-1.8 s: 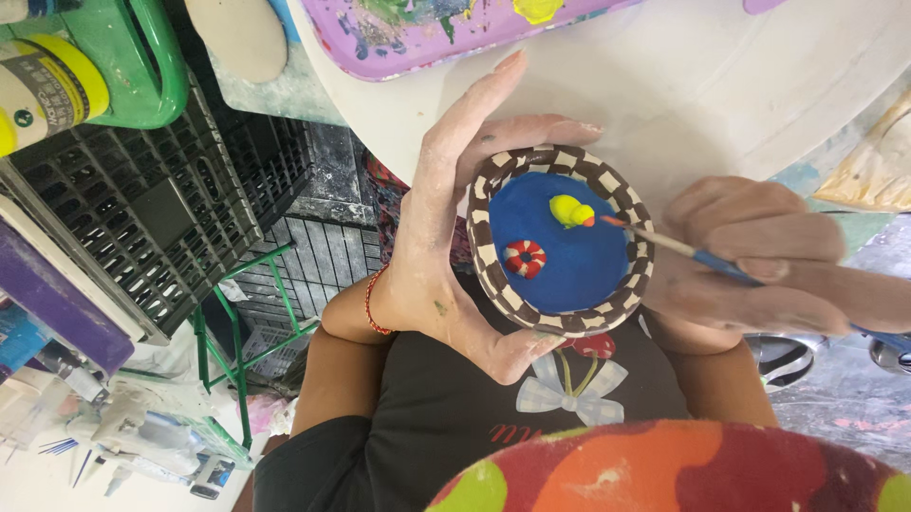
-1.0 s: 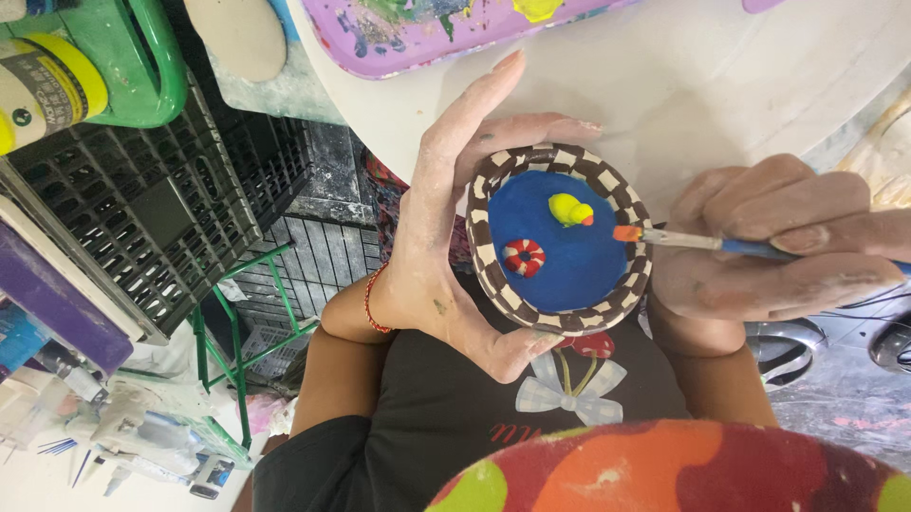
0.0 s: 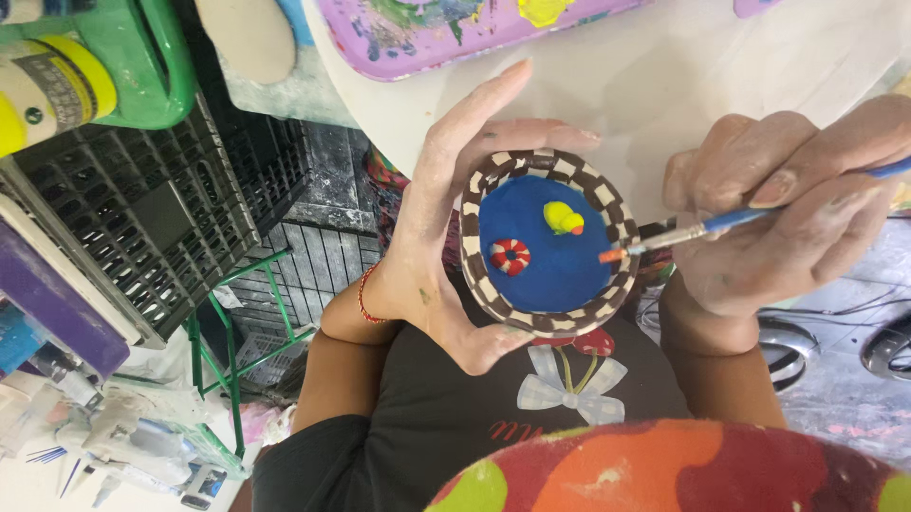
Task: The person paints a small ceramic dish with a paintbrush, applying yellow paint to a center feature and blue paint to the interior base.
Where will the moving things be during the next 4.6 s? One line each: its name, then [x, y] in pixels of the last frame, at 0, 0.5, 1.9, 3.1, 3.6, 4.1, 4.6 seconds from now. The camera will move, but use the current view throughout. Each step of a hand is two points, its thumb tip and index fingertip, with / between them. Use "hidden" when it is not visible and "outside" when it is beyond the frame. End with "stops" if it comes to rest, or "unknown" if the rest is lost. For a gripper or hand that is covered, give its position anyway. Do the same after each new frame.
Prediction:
checkered ceramic dish with blue interior: [548, 243] [518, 253] [529, 253] [527, 256] [556, 238] [560, 233] [564, 234]
blue-handled paintbrush: [754, 213] [726, 218] [730, 300] [758, 251] [766, 288] [751, 286] [786, 263]
left hand: [544, 333]/[500, 81] [471, 346]/[508, 64] [483, 353]/[520, 67] [484, 353]/[518, 67] [551, 344]/[515, 86] [559, 325]/[525, 87] [559, 327]/[536, 95]
right hand: [855, 203]/[786, 183] [742, 241]/[758, 182] [741, 362]/[731, 276] [875, 284]/[796, 216] [854, 341]/[790, 250] [839, 335]/[788, 259] [886, 289]/[827, 234]

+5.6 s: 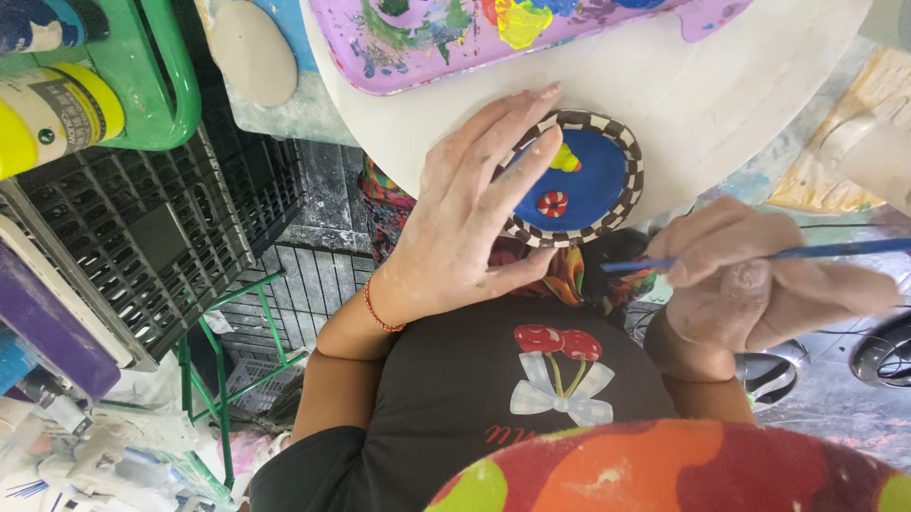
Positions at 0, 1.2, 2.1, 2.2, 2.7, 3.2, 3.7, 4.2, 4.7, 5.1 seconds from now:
checkered ceramic dish with blue interior: [568, 179] [580, 181] [585, 186] [585, 186] [588, 182] [587, 181] [590, 179] [590, 183] [588, 174] [600, 166]
blue-handled paintbrush: [769, 256] [683, 317] [667, 314] [667, 315] [670, 318] [670, 318] [676, 327] [678, 322] [774, 290] [756, 318]
left hand: [553, 248]/[538, 143] [583, 263]/[530, 142] [589, 269]/[531, 170] [590, 268]/[531, 170] [591, 265]/[534, 164] [590, 260]/[534, 163] [586, 262]/[535, 166] [588, 259]/[534, 169] [568, 312]/[586, 210] [531, 304]/[600, 229]
right hand: [754, 286]/[792, 258] [689, 313]/[695, 293] [642, 293]/[683, 293] [649, 293]/[696, 295] [652, 303]/[685, 298] [633, 298]/[680, 298] [647, 303]/[676, 295] [665, 327]/[699, 303] [823, 284]/[771, 286] [830, 348]/[765, 286]

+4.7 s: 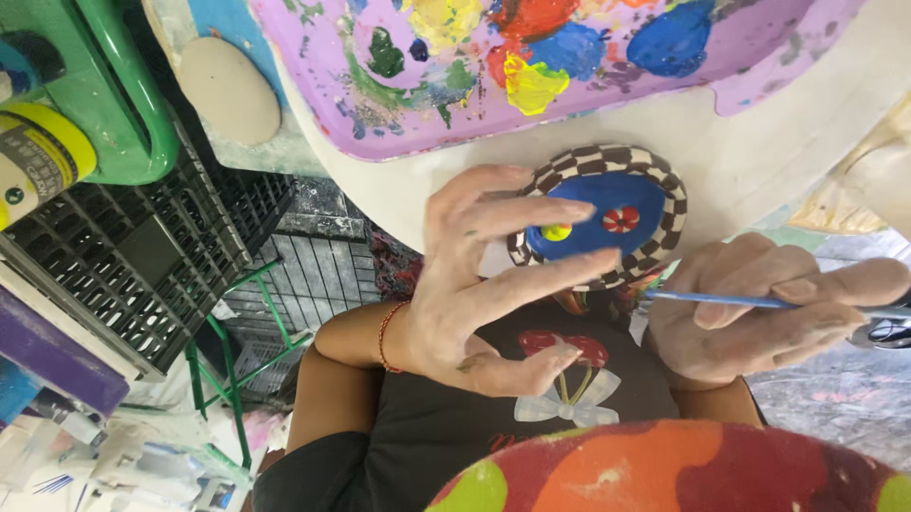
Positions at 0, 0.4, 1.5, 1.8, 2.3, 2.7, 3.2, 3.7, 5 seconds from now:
checkered ceramic dish with blue interior: [598, 218] [612, 210] [614, 207] [617, 207] [615, 210] [632, 211] stops
blue-handled paintbrush: [790, 303] [773, 352] outside outside outside [837, 344] [763, 332] [761, 339] [758, 343]
left hand: [574, 357]/[596, 256] [535, 354]/[610, 280] [586, 273]/[625, 176] [591, 266]/[615, 174] [590, 269]/[609, 176] [603, 273]/[617, 181] [599, 278]/[617, 201] [595, 277]/[617, 201] [588, 275]/[618, 203]
right hand: [842, 297]/[787, 302] [851, 385]/[787, 326] outside outside outside [804, 338]/[846, 322] [730, 314]/[811, 292] [732, 329]/[863, 327] [725, 308]/[743, 310]

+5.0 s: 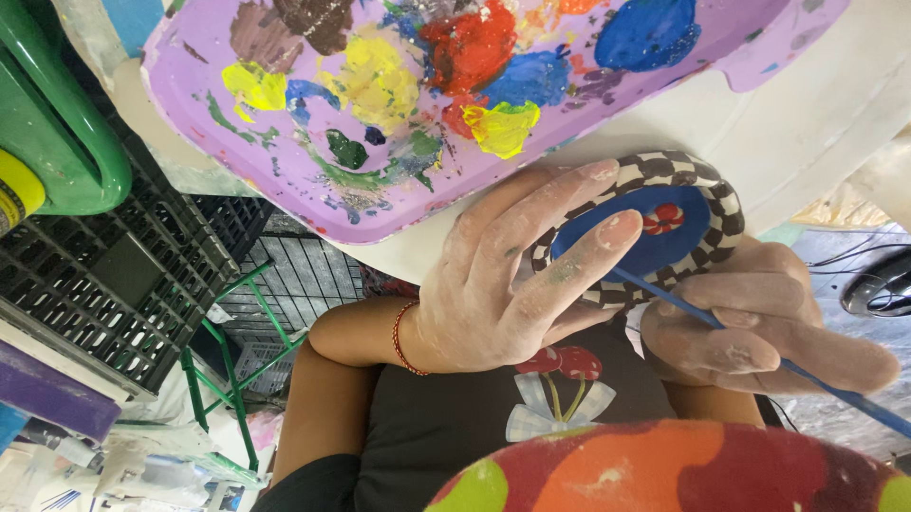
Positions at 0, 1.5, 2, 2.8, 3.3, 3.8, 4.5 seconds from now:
checkered ceramic dish with blue interior: [636, 230] [634, 227] [638, 224] [633, 227] [634, 227] [631, 229] [656, 232]
blue-handled paintbrush: [776, 358] [779, 362] [781, 362] [780, 365] [783, 365] [785, 352] [822, 382]
left hand: [587, 291]/[616, 225] [588, 289]/[614, 228] [591, 290]/[614, 233] [595, 272]/[615, 227] [595, 277]/[614, 228] [604, 306]/[618, 233] [576, 340]/[629, 306]
right hand: [737, 316]/[759, 324] [714, 311]/[757, 320] [720, 317]/[769, 347] [719, 323]/[777, 354] [722, 324]/[783, 359] [753, 300]/[821, 308] [816, 384]/[842, 346]

